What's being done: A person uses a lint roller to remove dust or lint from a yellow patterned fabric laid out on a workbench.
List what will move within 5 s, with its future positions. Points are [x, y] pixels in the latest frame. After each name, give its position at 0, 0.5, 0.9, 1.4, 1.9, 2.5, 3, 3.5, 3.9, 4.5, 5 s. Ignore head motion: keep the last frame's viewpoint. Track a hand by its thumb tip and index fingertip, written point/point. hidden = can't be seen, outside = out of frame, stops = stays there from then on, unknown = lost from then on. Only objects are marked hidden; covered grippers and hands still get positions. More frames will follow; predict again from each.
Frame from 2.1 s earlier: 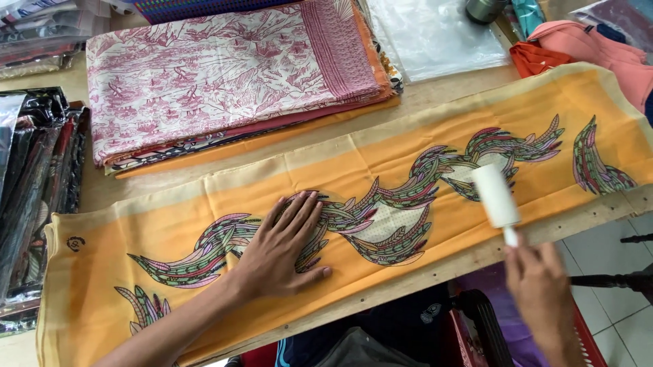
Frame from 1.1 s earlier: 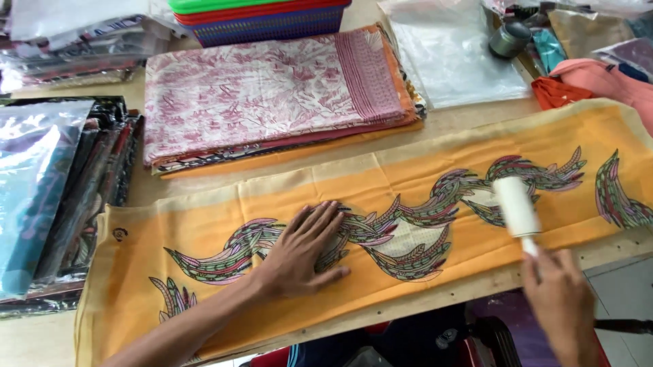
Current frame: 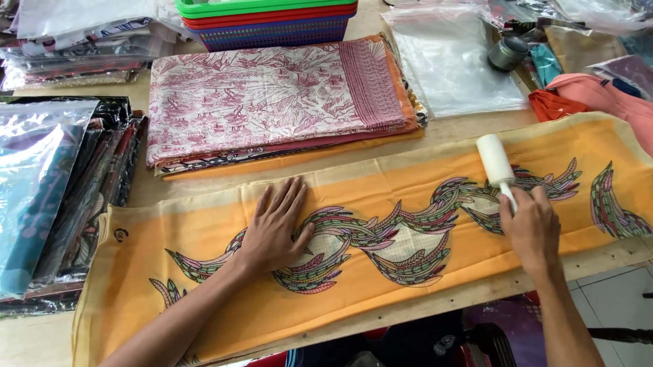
white lint roller: [496, 164] [363, 209] [460, 158] [410, 175] [424, 170] [494, 145] [360, 202] [499, 160] [338, 200] [451, 162] [360, 186]
left hand: [316, 226]/[305, 182] [315, 223]/[306, 179] [314, 223]/[306, 181] [316, 223]/[308, 185] [314, 222]/[306, 180] [315, 222]/[306, 180] [315, 223]/[308, 185] [314, 223]/[306, 185] [310, 216]/[283, 166] [317, 223]/[306, 183] [318, 219]/[289, 168]
right hand: [504, 198]/[513, 191] [388, 245]/[390, 230] [471, 192]/[481, 192] [426, 214]/[430, 213] [438, 204]/[447, 206] [500, 178]/[509, 183] [377, 239]/[384, 234] [499, 188]/[509, 190] [355, 237]/[365, 232] [453, 199]/[462, 205] [375, 226]/[380, 225]

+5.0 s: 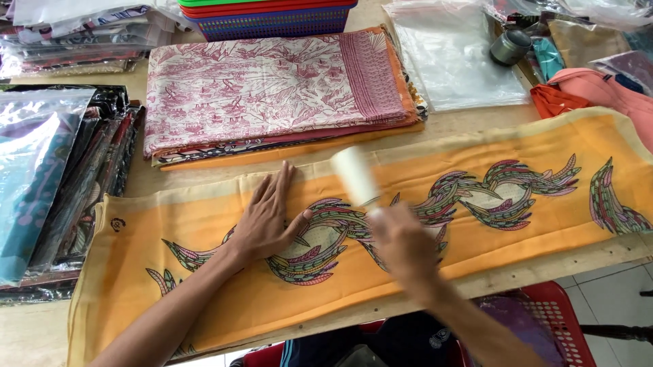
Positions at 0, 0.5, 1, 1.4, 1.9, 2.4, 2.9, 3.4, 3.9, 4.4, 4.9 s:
white lint roller: [358, 180] [400, 167] [471, 157] [359, 207] [512, 145] [493, 151] [394, 253] [541, 195] [447, 238] [463, 237] [558, 205]
left hand: [315, 212]/[287, 160] [317, 216]/[306, 177] [314, 218]/[305, 177] [322, 231]/[317, 182] [323, 233]/[321, 185] [323, 234]/[321, 187] [348, 290]/[349, 219] [345, 295]/[347, 221] [347, 289]/[350, 220] stops
right hand: [373, 221]/[378, 220] [406, 199]/[414, 213] [473, 193]/[481, 196] [381, 247]/[384, 231] [521, 177]/[530, 179] [500, 188]/[517, 184] [415, 296]/[422, 276] [543, 233]/[556, 230] [467, 289]/[477, 272] [477, 284]/[491, 280] [564, 247]/[574, 243]

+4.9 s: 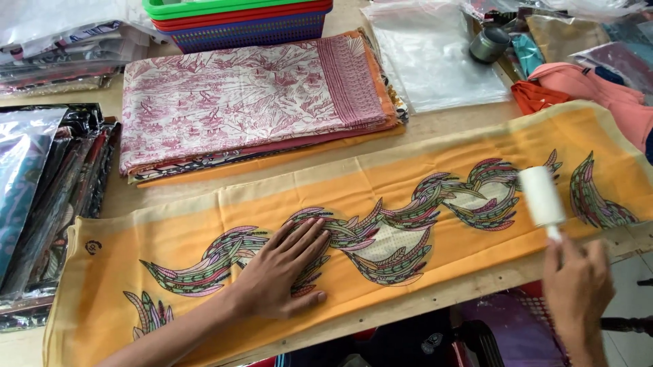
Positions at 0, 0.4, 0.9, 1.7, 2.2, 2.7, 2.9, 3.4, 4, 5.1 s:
white lint roller: [543, 201] [384, 290] [514, 205] [333, 291] [474, 223] [458, 227] [375, 253] [362, 255] [428, 221] [357, 207]
left hand: [328, 297]/[329, 231] [330, 294]/[331, 228] [328, 293]/[329, 228] [317, 289]/[302, 216] [322, 287]/[319, 226] [308, 268]/[300, 214] [287, 264]/[279, 214] [269, 255]/[259, 208] [265, 247]/[257, 208] [253, 239]/[242, 197]
right hand: [551, 243]/[561, 238] [417, 326]/[420, 305] [525, 253]/[534, 240] [356, 335]/[361, 318] [479, 266]/[496, 263] [471, 274]/[470, 267] [401, 305]/[394, 305] [385, 310]/[387, 286] [432, 279]/[445, 267] [370, 254]/[378, 240]

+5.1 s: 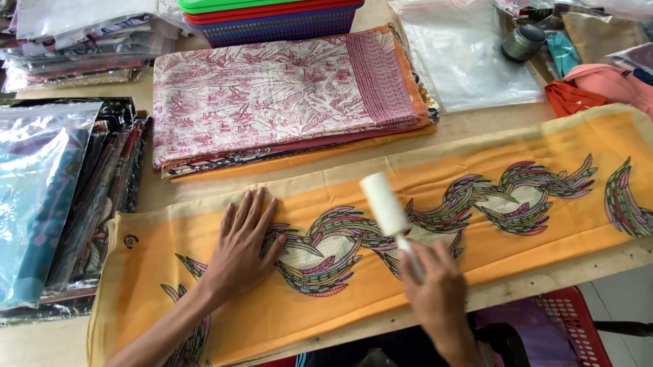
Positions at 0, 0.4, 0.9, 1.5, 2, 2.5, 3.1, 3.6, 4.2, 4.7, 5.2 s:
white lint roller: [387, 209] [343, 225] [433, 180] [367, 199] [470, 156] [553, 144] [441, 175] [299, 233] [447, 176] [320, 253] [449, 192]
left hand: [285, 238]/[274, 196] [305, 239]/[293, 194] [292, 229]/[282, 187] [294, 236]/[284, 187] [295, 235]/[286, 186] [295, 236]/[287, 187] [296, 234]/[289, 195] [275, 218]/[262, 180] [297, 237]/[285, 194] [297, 248]/[290, 195] [307, 263]/[309, 211]
right hand: [401, 257]/[408, 242] [362, 269]/[372, 256] [441, 218]/[454, 216] [385, 237]/[395, 233] [479, 193]/[493, 192] [558, 176]/[573, 176] [456, 216]/[462, 219] [314, 271]/[327, 269] [454, 210]/[459, 219] [338, 296]/[350, 291] [458, 231]/[471, 230]

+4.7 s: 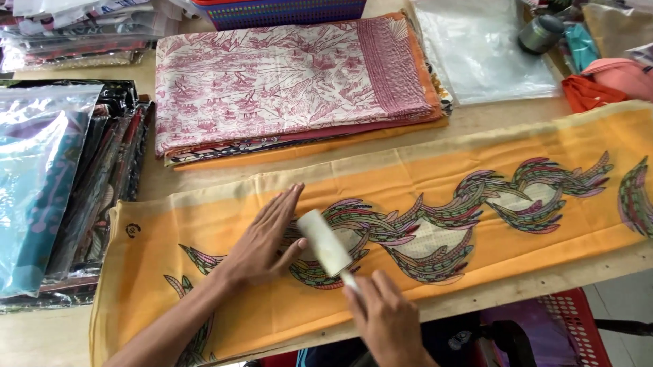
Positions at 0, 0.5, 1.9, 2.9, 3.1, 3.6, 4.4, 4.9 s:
white lint roller: [328, 247] [461, 188] [398, 239] [433, 251] [428, 254] [563, 204] [417, 287] [537, 222]
left hand: [307, 242]/[300, 187] [316, 257]/[319, 204] [327, 272]/[325, 205] [381, 286]/[377, 213] [380, 288]/[380, 220] [381, 290]/[381, 220] [385, 304]/[392, 233] [382, 310]/[391, 234]
right hand: [346, 291]/[358, 286] [469, 228]/[482, 227] [420, 286]/[427, 271] [460, 302]/[466, 286] [451, 305]/[457, 286] [572, 245]/[588, 244] [443, 330]/[446, 320] [547, 269]/[562, 264]

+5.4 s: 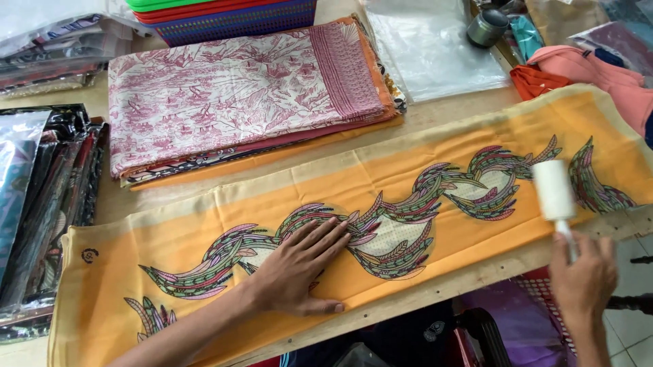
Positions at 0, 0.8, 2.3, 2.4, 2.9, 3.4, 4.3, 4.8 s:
white lint roller: [555, 195] [472, 228] [555, 179] [519, 182] [361, 245] [514, 160] [438, 156] [539, 126]
left hand: [345, 310]/[351, 233] [347, 308]/[352, 231] [335, 261]/[330, 211] [319, 252]/[312, 204] [289, 242]/[279, 194] [288, 242]/[276, 194] [277, 235]/[264, 185] [277, 234]/[265, 186]
right hand: [560, 236]/[571, 237] [486, 276]/[497, 265] [558, 212]/[571, 220] [523, 222]/[539, 228] [389, 283]/[395, 271] [521, 194]/[535, 199] [450, 191]/[461, 192] [541, 157]/[557, 162]

